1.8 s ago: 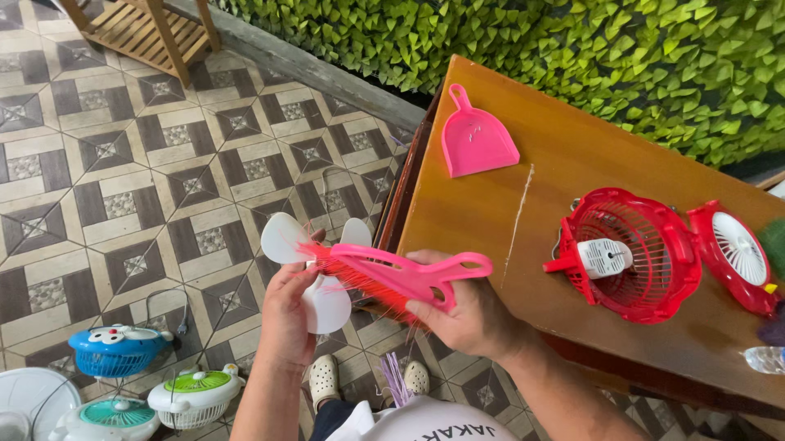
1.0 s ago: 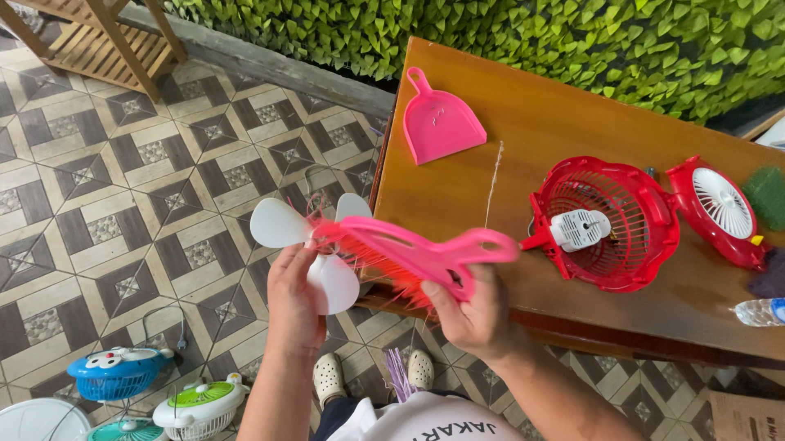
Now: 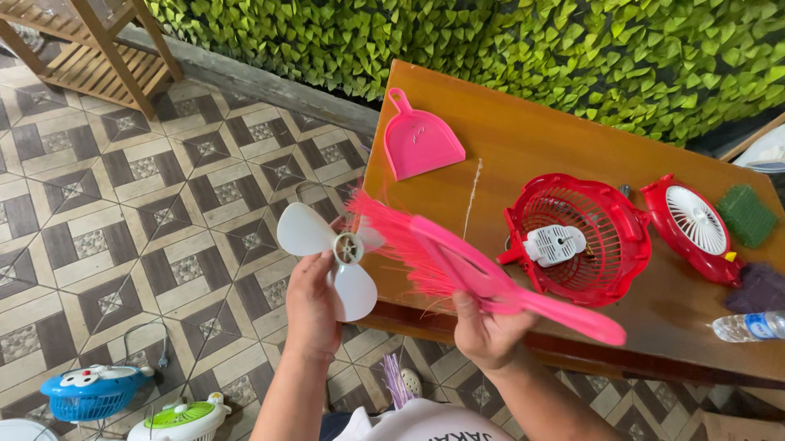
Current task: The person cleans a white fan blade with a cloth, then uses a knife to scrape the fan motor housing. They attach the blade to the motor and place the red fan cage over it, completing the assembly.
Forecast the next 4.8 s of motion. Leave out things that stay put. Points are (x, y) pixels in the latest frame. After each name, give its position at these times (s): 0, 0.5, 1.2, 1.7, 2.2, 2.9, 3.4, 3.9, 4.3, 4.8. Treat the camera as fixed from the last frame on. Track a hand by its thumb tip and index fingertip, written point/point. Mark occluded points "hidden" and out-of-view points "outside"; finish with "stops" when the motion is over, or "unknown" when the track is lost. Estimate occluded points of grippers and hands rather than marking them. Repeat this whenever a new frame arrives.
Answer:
white three-blade fan propeller: (342, 250) (345, 247) (319, 238) (316, 249) (321, 251) (335, 254) (359, 264) (412, 270) (441, 270) (431, 261)
pink hand brush with red bristles: (451, 265) (432, 268) (404, 279) (382, 284) (385, 288) (416, 294) (466, 291) (473, 299) (524, 302) (486, 281)
left hand: (324, 258)/(341, 239) (330, 252)/(345, 240) (316, 246)/(321, 216) (311, 255)/(317, 222) (314, 256)/(326, 227) (331, 255)/(348, 248) (351, 264)/(368, 255) (394, 276)/(409, 256) (424, 274)/(437, 253) (414, 262)/(427, 257)
right hand: (459, 292)/(462, 264) (442, 289)/(436, 272) (420, 305)/(418, 287) (403, 310)/(414, 286) (408, 313)/(410, 307) (434, 326)/(450, 301) (474, 321)/(495, 294) (488, 324)/(501, 306) (541, 322)/(541, 306) (502, 306)/(507, 295)

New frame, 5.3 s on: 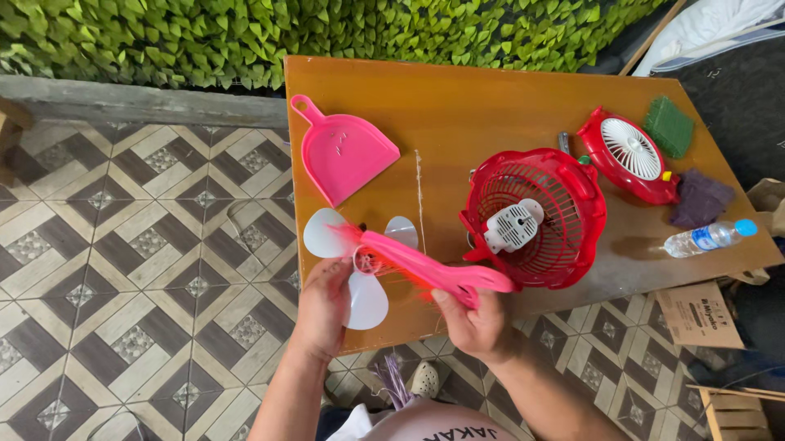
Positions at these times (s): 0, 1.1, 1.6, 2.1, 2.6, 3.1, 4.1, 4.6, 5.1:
white three-blade fan propeller: (362, 262) (375, 252) (373, 252) (369, 248) (366, 248) (362, 258) (358, 255) (356, 249) (345, 249)
pink hand brush with red bristles: (423, 268) (465, 279) (478, 275) (484, 282) (460, 282) (435, 274) (456, 280) (433, 277) (426, 272)
left hand: (345, 260)/(367, 254) (364, 262)/(370, 218) (359, 254)/(367, 230) (355, 252)/(356, 218) (354, 256)/(355, 220) (347, 258)/(364, 249) (345, 254)/(361, 245) (330, 254)/(353, 234) (320, 252)/(345, 234)
right hand: (438, 293)/(447, 274) (470, 299)/(483, 265) (482, 299)/(488, 278) (478, 304)/(475, 285) (462, 297)/(461, 286) (443, 294)/(450, 274) (463, 295)/(464, 283) (451, 302)/(459, 283) (441, 296)/(455, 261)

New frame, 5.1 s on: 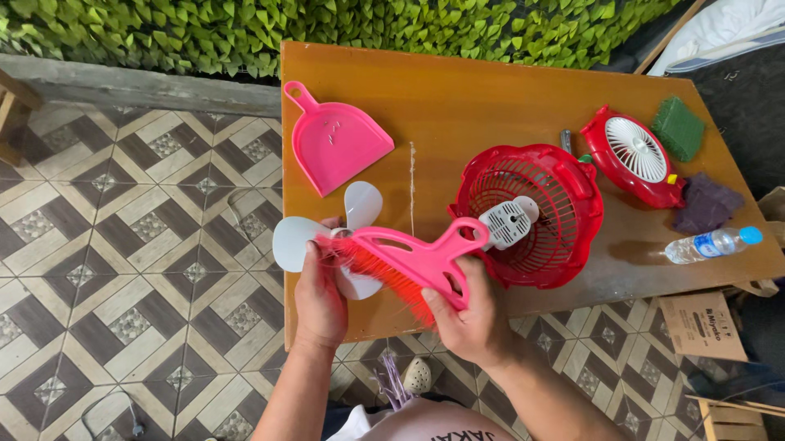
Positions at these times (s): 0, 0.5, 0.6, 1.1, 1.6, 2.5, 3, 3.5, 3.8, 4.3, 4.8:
white three-blade fan propeller: (334, 240) (335, 243) (333, 242) (328, 244) (325, 244) (325, 262) (325, 276) (379, 240) (512, 238) (719, 300) (682, 307)
pink hand brush with red bristles: (407, 265) (416, 268) (419, 275) (396, 277) (397, 277) (435, 275) (433, 221) (391, 251) stops
left hand: (307, 242)/(334, 225) (295, 239)/(331, 221) (298, 239)/(333, 221) (302, 238)/(331, 223) (298, 244)/(324, 224) (297, 245)/(312, 242) (300, 256)/(310, 253) (382, 245)/(381, 236) (518, 238)/(509, 219) (698, 272)/(671, 232) (662, 223)/(670, 217)
right hand: (429, 291)/(444, 255) (435, 290)/(435, 278) (439, 293)/(436, 284) (425, 294)/(432, 281) (426, 297)/(434, 282) (444, 294)/(439, 277) (444, 246)/(460, 218) (442, 267)/(459, 218) (576, 254)/(577, 233) (754, 330)/(755, 321) (705, 328)/(704, 320)

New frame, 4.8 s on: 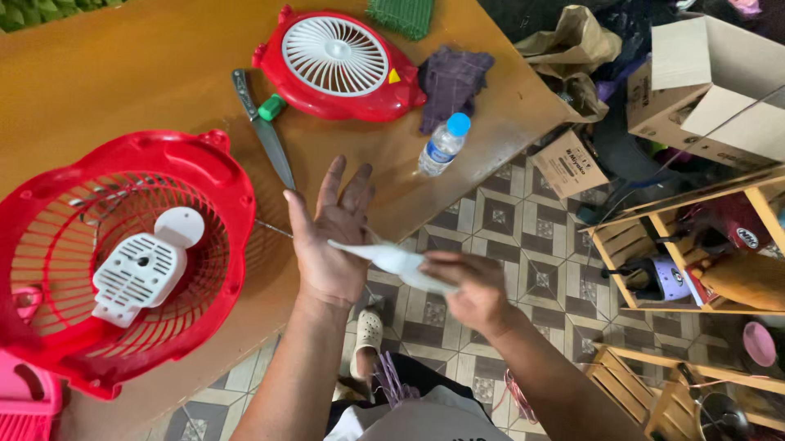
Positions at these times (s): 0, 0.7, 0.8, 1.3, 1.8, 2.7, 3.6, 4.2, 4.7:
white three-blade fan propeller: (399, 261) (386, 218) (374, 210) (380, 213) (364, 218) outside outside outside outside
dark purple cloth: (453, 85) (453, 85) (453, 85) (428, 70) (495, 60) outside (256, 398) (225, 400) (220, 389)
left hand: (286, 193)/(342, 160) (376, 199)/(381, 189) (358, 200)/(370, 190) (332, 220)/(366, 189) (345, 217)/(347, 195) outside outside outside outside
right hand: (432, 273)/(422, 267) (416, 260)/(406, 237) (453, 261)/(448, 225) (429, 113)/(423, 85) (531, 35)/(524, 20) outside (207, 387)/(195, 353) (262, 403)/(199, 381) (206, 382)/(183, 362)

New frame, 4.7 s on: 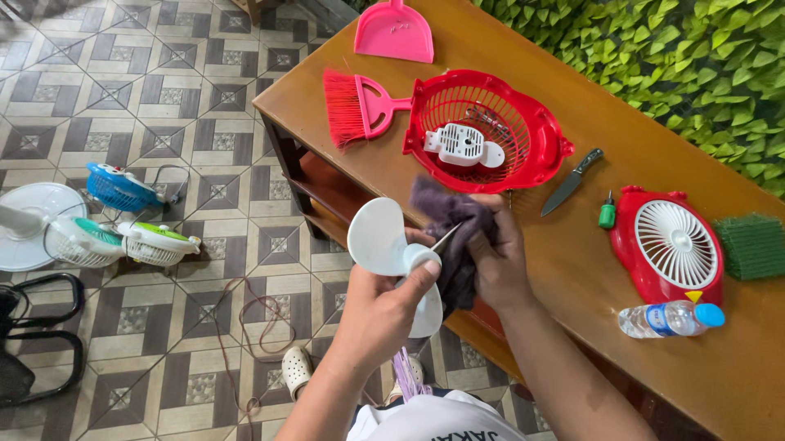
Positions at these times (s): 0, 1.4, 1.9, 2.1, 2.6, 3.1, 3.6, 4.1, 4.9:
white three-blade fan propeller: (411, 260) (360, 235) (402, 226) (412, 223) (398, 239) (387, 230) (413, 202) (394, 212) (373, 245)
dark purple cloth: (456, 235) (391, 226) (464, 181) (471, 176) (463, 205) (432, 199) (465, 209) (441, 237) (415, 240)
left hand: (436, 266)/(429, 247) (377, 261)/(383, 247) (427, 235)/(428, 210) (433, 229)/(437, 208) (418, 247)/(424, 225) (413, 242)/(413, 220) (383, 224)/(367, 189) (400, 262)/(386, 201) (384, 236)/(392, 237)
right hand: (468, 225)/(468, 209) (392, 248)/(399, 222) (462, 210)/(488, 179) (454, 214)/(497, 170) (487, 199)/(481, 180) (436, 224)/(465, 193) (488, 199)/(493, 199) (460, 231)/(448, 218) (417, 225)/(418, 222)

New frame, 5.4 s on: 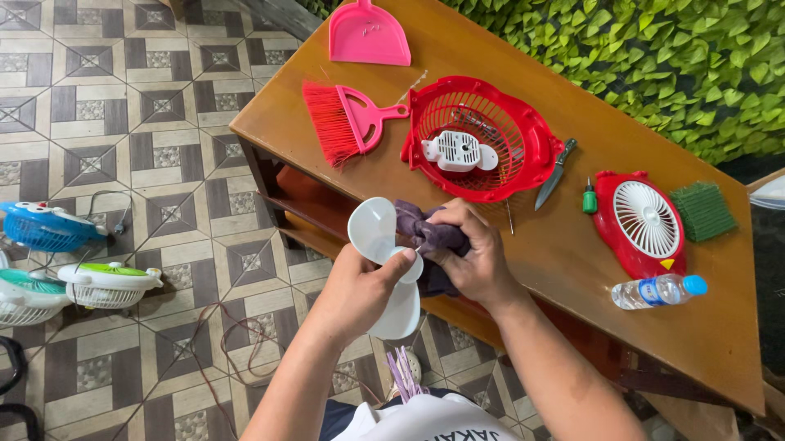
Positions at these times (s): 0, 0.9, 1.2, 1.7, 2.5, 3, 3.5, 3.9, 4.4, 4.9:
white three-blade fan propeller: (395, 263) (400, 262) (414, 263) (386, 271) (369, 247) (388, 262) (389, 261) (405, 265) (404, 258) (417, 250)
dark purple cloth: (432, 243) (447, 231) (459, 225) (458, 239) (441, 234) (426, 250) (427, 249) (451, 241) (449, 237) (475, 216)
left hand: (410, 254)/(411, 251) (402, 251)/(410, 241) (422, 257)/(427, 241) (394, 266)/(387, 258) (378, 254)/(382, 255) (408, 262)/(403, 265) (403, 254)/(407, 265) (420, 258)/(426, 270) (422, 254)/(427, 263) (437, 250)/(438, 245)
right hand: (419, 252)/(432, 223) (435, 251)/(450, 208) (464, 212)/(462, 195) (455, 240)/(453, 206) (464, 234)/(461, 196) (415, 253)/(425, 219) (416, 244)/(421, 223) (444, 226)/(446, 208) (440, 241)/(450, 208) (454, 234)/(478, 189)

